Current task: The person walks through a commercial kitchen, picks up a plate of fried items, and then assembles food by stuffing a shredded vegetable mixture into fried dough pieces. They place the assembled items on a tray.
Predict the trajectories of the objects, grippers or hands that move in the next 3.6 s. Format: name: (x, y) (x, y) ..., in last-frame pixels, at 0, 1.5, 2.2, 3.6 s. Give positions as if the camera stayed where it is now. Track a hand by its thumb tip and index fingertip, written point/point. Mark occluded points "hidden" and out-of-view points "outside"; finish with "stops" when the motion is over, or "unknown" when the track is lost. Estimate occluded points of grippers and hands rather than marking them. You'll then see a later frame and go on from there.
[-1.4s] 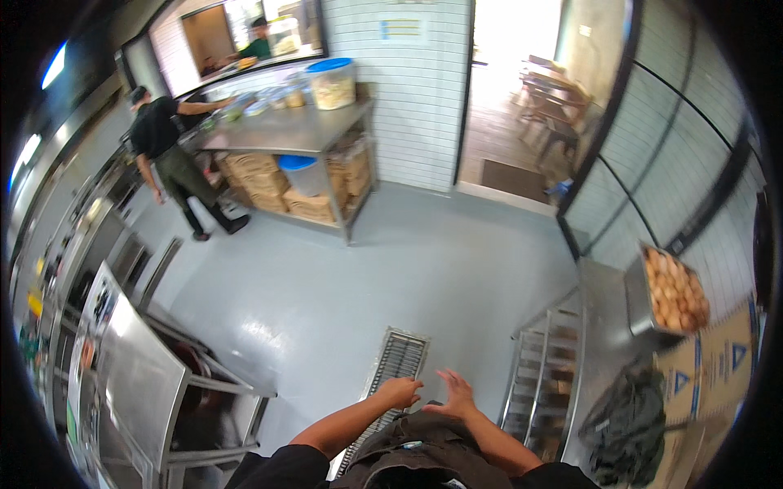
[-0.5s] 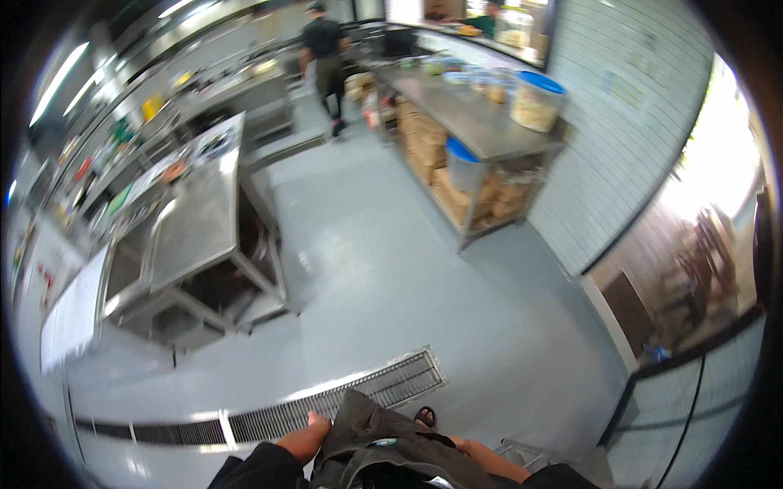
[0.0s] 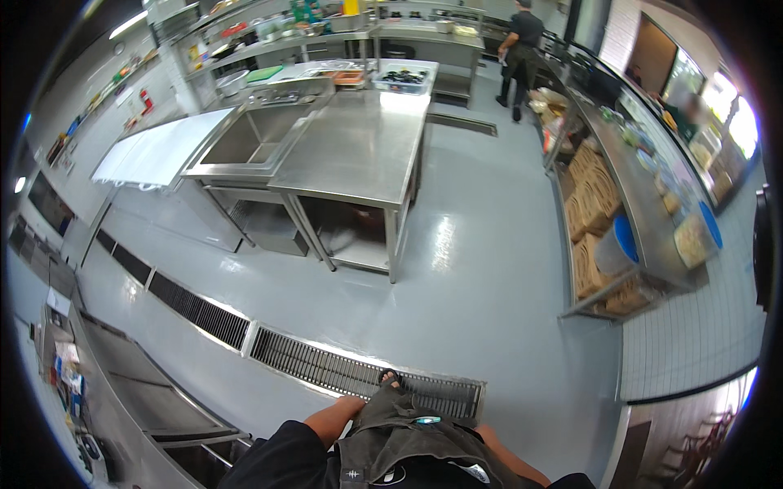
left hand: (357, 417)/(359, 412) (475, 236)/(467, 239) (464, 151)/(459, 156) (441, 78)/(439, 82)
right hand: (463, 433)/(469, 436) (511, 225)/(515, 229) (520, 192)/(522, 198) (476, 95)/(479, 95)

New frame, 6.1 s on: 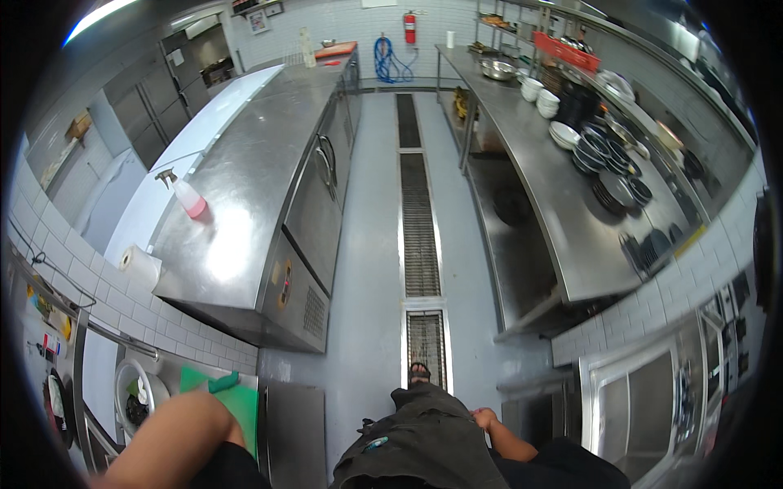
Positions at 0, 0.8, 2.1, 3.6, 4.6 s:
left hand: outside/(99, 430) (340, 243)/(341, 246) (361, 127)/(360, 130) (454, 57)/(457, 57) (488, 26)/(489, 27)
right hand: (465, 412)/(471, 417) (438, 191)/(433, 197) (407, 91)/(409, 95) (477, 71)/(479, 71) (429, 82)/(428, 85)

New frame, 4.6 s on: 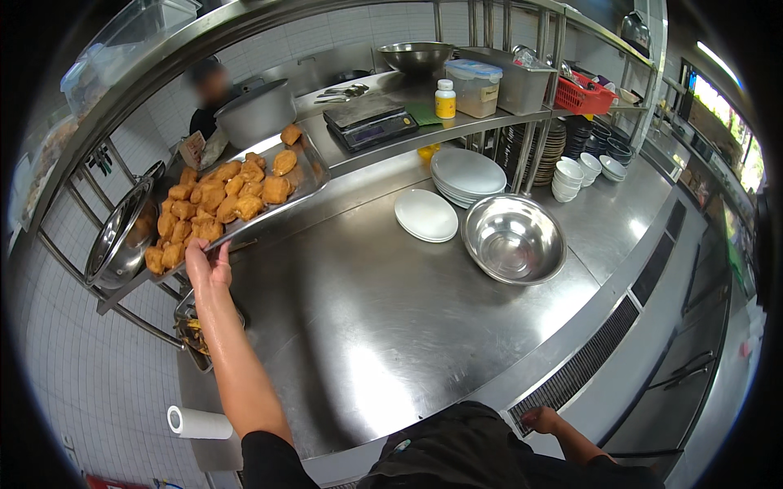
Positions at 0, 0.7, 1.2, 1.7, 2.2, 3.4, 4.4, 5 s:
metal tray of fried pieces: (237, 200) (306, 340) (328, 379) (296, 377) (287, 368) stops
metal tray of shredded vegetables: hidden hidden hidden hidden hidden outside (444, 369) (431, 346)
left hand: (199, 239)/(202, 237) (291, 419)/(283, 392) (334, 427)/(331, 412) (306, 419)/(305, 412) (296, 421)/(290, 424) (239, 301)/(239, 260) (387, 445)/(397, 414) (403, 414)/(419, 409)
right hand: (522, 423)/(524, 420) (521, 377)/(516, 373) (485, 332)/(483, 324) (434, 356)/(432, 346) (421, 33)/(423, 33) outside (499, 326)/(482, 328) (489, 322)/(490, 303)

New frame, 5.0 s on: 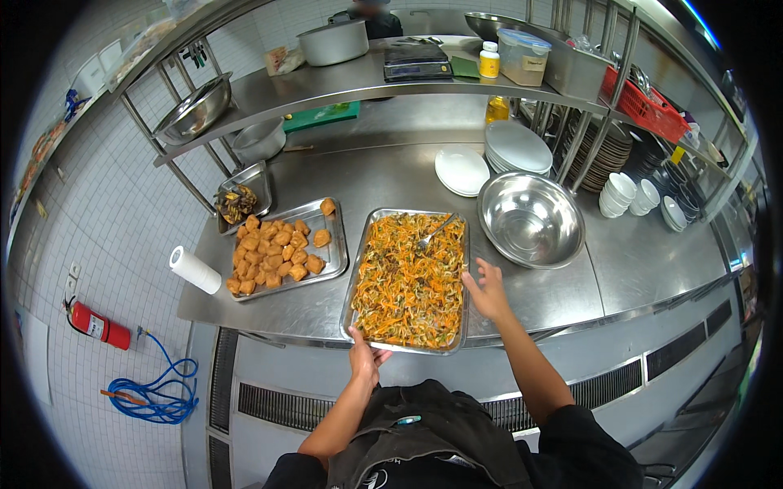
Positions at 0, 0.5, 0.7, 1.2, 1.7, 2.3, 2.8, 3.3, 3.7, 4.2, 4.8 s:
metal tray of shredded vegetables: (409, 280) (418, 264) stops
clear plastic glove: hidden hidden hidden hidden (363, 450) (358, 458) (386, 443) (316, 396) (295, 361) (274, 357) (275, 355)
left hand: (353, 326)/(374, 335) (438, 370)/(439, 374) (455, 422)/(452, 420) (401, 425)/(400, 421) (360, 458)/(371, 455) (355, 461)/(364, 455) (352, 462)/(358, 461) (305, 392)/(311, 382) (264, 362)/(267, 357) (242, 345)/(245, 340) (277, 361)/(279, 356)
right hand: (465, 279)/(479, 266) (476, 433)/(467, 427) (466, 435)/(454, 431) (394, 438)/(399, 434) (368, 458)/(374, 457) (355, 469)/(367, 468) (421, 440)/(416, 437) (341, 404)/(364, 381) (320, 382)/(328, 363) (316, 382)/(332, 357) (297, 359)/(316, 339)

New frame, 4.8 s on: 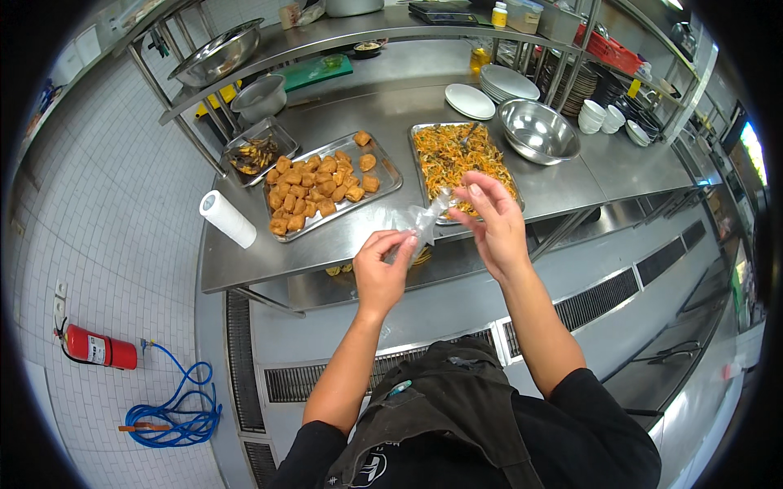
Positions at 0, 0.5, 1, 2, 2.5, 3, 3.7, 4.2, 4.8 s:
clear plastic glove: (418, 224) (407, 265) (402, 265) (390, 262) (402, 274) (404, 282) (407, 274) (402, 287) (420, 280)
left hand: (411, 239)/(409, 235) (390, 240)/(391, 244) (399, 261)/(395, 257) (399, 253)/(394, 251) (395, 247)/(394, 245) (397, 249)/(397, 249) (390, 244)/(394, 247) (388, 265)/(389, 253) (397, 263)/(397, 251)
right hand: (470, 197)/(475, 181) (416, 261)/(423, 253) (411, 263)/(401, 221) (399, 264)/(404, 253) (403, 259)/(414, 256) (402, 264)/(414, 257) (412, 267)/(415, 240) (410, 267)/(421, 264) (413, 244)/(427, 241)

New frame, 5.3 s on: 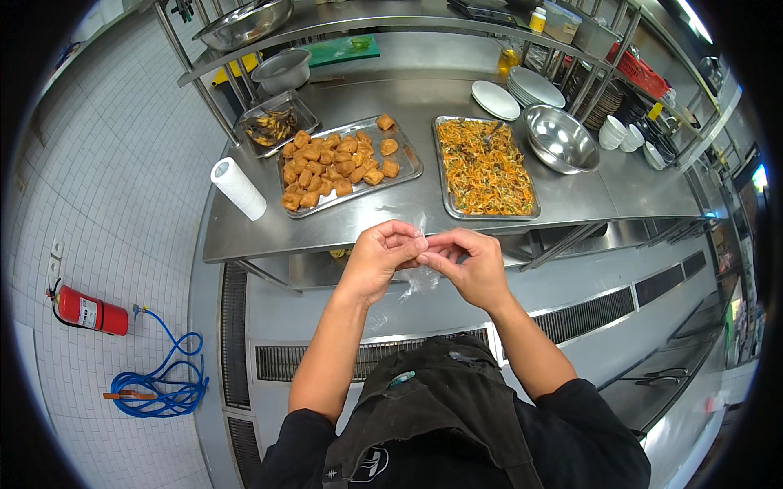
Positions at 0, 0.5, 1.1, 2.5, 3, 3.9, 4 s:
clear plastic glove: (420, 269) (413, 276) (408, 274) (381, 256) (366, 202) (403, 192) (393, 209)
left hand: (423, 241)/(417, 237) (416, 238)/(413, 230) (416, 241)/(404, 231) (397, 316)/(327, 312) (366, 241)/(331, 244) (385, 236)/(355, 237) (395, 294)/(337, 300)
right hand: (421, 260)/(428, 242) (429, 245)/(428, 247) (425, 253)/(429, 253) (453, 316)/(492, 302) (442, 251)/(464, 236) (458, 233)/(469, 218) (472, 276)/(495, 253)

